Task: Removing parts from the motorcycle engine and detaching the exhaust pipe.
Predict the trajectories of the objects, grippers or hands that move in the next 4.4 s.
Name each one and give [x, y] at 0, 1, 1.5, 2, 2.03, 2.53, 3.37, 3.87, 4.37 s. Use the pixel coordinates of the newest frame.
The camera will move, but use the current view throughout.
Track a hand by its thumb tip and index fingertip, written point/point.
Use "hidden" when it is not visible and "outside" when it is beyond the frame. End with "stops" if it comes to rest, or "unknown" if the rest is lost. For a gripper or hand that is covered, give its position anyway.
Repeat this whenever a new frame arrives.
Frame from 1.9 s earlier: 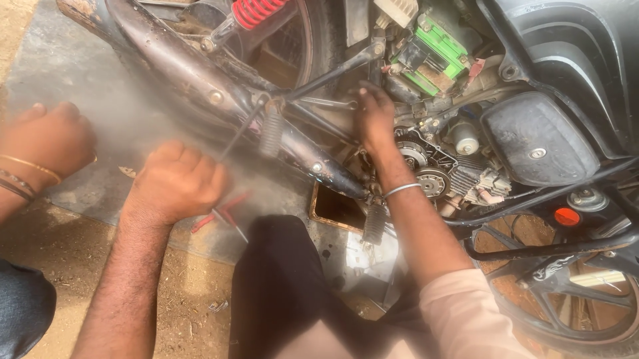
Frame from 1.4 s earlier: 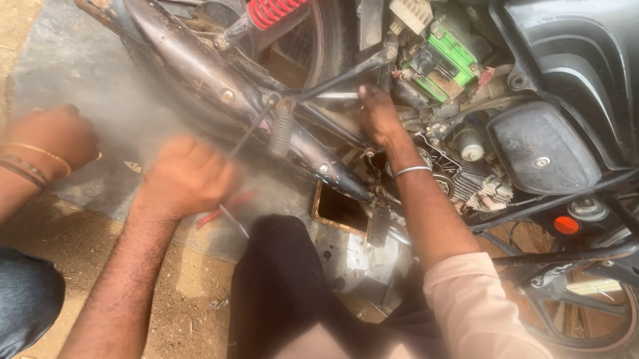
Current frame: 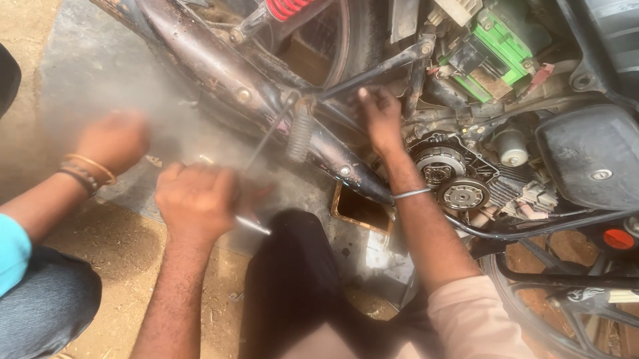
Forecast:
silver T-handle socket wrench: [253, 156] [253, 150] [257, 143] [269, 158] stops
short steel spanner: [341, 112] [400, 47] [385, 41] [371, 35] [373, 34] [381, 30] hidden hidden hidden
long silver ring spanner: [266, 34] [266, 34] [266, 34] [266, 34] [266, 34] [266, 34] [256, 62] [336, 84] [318, 55]
left hand: [254, 173]/[223, 194] [246, 186]/[226, 173] [225, 176]/[229, 158] [215, 214]/[207, 162] [209, 201]/[200, 157] [160, 183]/[151, 173] [239, 246]/[232, 243] [247, 253]/[240, 249] [290, 251]/[287, 246]
right hand: [362, 91]/[358, 91] [340, 58]/[346, 54] [324, 95]/[343, 80] [328, 97]/[338, 84] [330, 93]/[338, 85] [330, 92]/[341, 81] [275, 59]/[283, 20] [381, 54]/[387, 37] [330, 0]/outside

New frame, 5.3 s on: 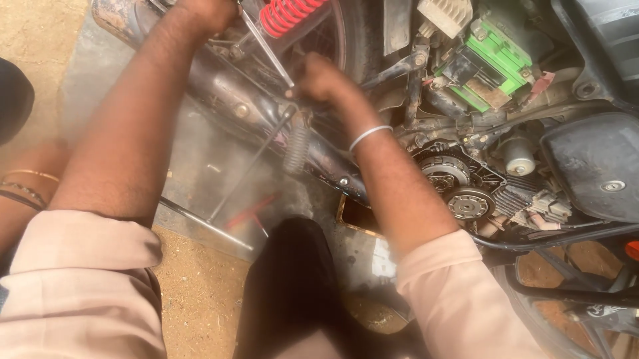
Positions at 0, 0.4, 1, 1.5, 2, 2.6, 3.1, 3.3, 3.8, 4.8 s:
silver T-handle socket wrench: [248, 168] [248, 168] [248, 168] [248, 168] [248, 168] [260, 163] [259, 156] [257, 156] [255, 156] [253, 162]
long silver ring spanner: [265, 46] [262, 57] [261, 63] [264, 69] [266, 69] [258, 70] [253, 65] [253, 66] [257, 60] [264, 63]
left hand: [235, 11]/[234, 14] [230, 27]/[240, 12] [230, 38]/[242, 24] [216, 48]/[239, 43] [225, 49]/[240, 42] [231, 191]/[224, 165] [251, 198]/[236, 185] [251, 200]/[232, 190] [249, 198]/[232, 193] [236, 34]/[230, 35]
right hand: [291, 92]/[295, 76] [293, 94]/[291, 80] [296, 97]/[294, 90] [298, 100]/[293, 91] [296, 84]/[298, 82] [296, 95]/[298, 89] [293, 93]/[294, 86] stops

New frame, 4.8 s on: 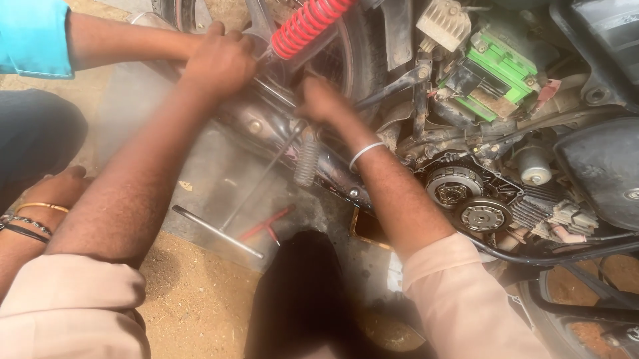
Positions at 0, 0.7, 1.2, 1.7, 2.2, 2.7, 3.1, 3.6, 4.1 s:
left hand: [244, 64]/[239, 65] [255, 73]/[254, 70] [253, 71]/[250, 70] [247, 74]/[249, 72] [251, 76]/[250, 77] [249, 81]/[254, 70] [212, 224]/[210, 210] [242, 214]/[224, 213] [245, 215]/[211, 231]
right hand: [298, 114]/[300, 107] [295, 106]/[300, 104] [296, 104]/[302, 100] [294, 108]/[302, 104] [293, 100]/[295, 78] [294, 105]/[291, 84] [293, 105]/[293, 94] [291, 107]/[295, 103] [292, 103]/[298, 99]

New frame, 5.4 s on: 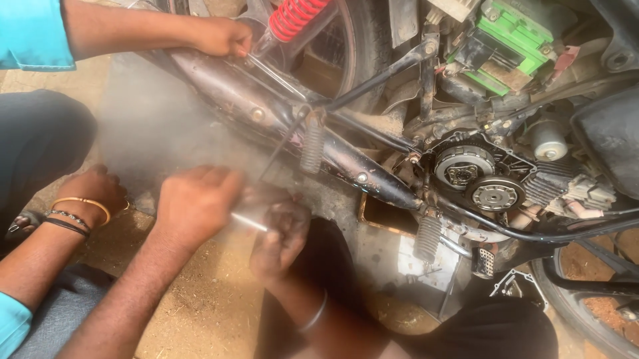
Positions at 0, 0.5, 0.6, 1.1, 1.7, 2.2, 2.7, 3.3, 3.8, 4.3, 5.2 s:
silver T-handle socket wrench: [275, 157] [277, 160] [274, 157] [257, 160] [228, 161] [226, 156] [240, 158] [257, 162] [256, 169] [251, 155] [242, 158]
left hand: [248, 183]/[231, 186] [243, 204]/[243, 212] [250, 203]/[243, 217] [235, 196]/[222, 182] [205, 168]/[180, 180] [155, 156]/[160, 171] [214, 195]/[206, 189] [235, 189]/[225, 188] [249, 196]/[224, 179] [209, 206]/[220, 182] [203, 208]/[210, 196]
right hand: [271, 226]/[271, 201] [251, 182]/[243, 222] [210, 186]/[220, 220] [276, 176]/[274, 176] [205, 206]/[186, 217] [191, 201]/[201, 224] [228, 211]/[239, 199] [247, 168]/[239, 150] [260, 137]/[258, 134] [252, 161]/[252, 157] [282, 87]/[276, 82]

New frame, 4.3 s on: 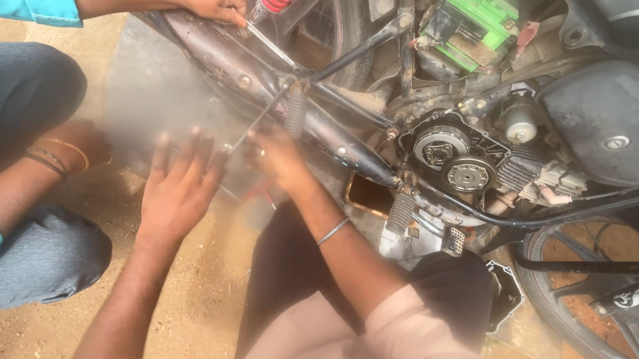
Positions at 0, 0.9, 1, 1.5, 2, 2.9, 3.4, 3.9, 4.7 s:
silver T-handle socket wrench: [252, 129] [237, 132] [236, 131] [236, 133] [226, 124] [229, 139] [238, 145] [240, 137] [225, 137]
left hand: [206, 166]/[217, 144] [201, 169]/[208, 158] [200, 169]/[206, 158] [197, 157]/[200, 154] [212, 152]/[204, 158] [213, 189]/[199, 170] [229, 195]/[216, 174] [222, 173]/[211, 167] [187, 152]/[192, 168]
right hand: [251, 131]/[252, 128] [286, 65]/[281, 60] [288, 67]/[283, 59] [291, 69]/[280, 63] [290, 68]/[280, 61] [286, 66]/[284, 38] [260, 58]/[271, 54] [262, 59]/[273, 63] [260, 66]/[269, 60]

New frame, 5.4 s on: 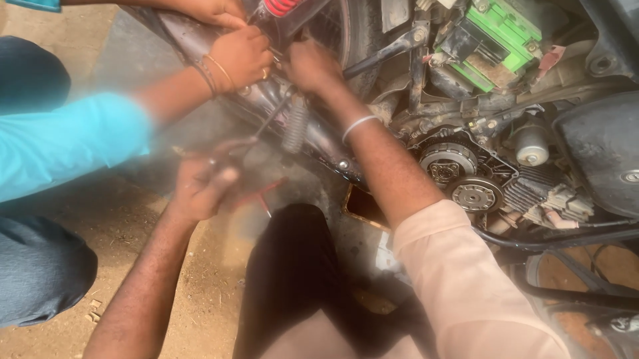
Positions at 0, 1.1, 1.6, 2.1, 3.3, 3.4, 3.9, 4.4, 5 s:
silver T-handle socket wrench: [265, 127] [239, 128] [264, 135] [245, 126] [243, 129] [249, 128] [240, 126] [235, 129] [226, 131]
left hand: [240, 174]/[250, 176] [207, 169]/[190, 129] [231, 178]/[237, 173] [215, 165]/[200, 158] [219, 159]/[208, 151] [222, 158]/[213, 159] [221, 157]/[203, 132] [204, 134]/[190, 154] [170, 152]/[187, 163]
right hand: [281, 63]/[290, 61] [236, 198]/[238, 178] [214, 130]/[213, 116] [310, 62]/[305, 51] [282, 69]/[291, 39] [289, 72]/[298, 46] [212, 177]/[204, 164] [195, 178]/[189, 189] [217, 134]/[218, 122]

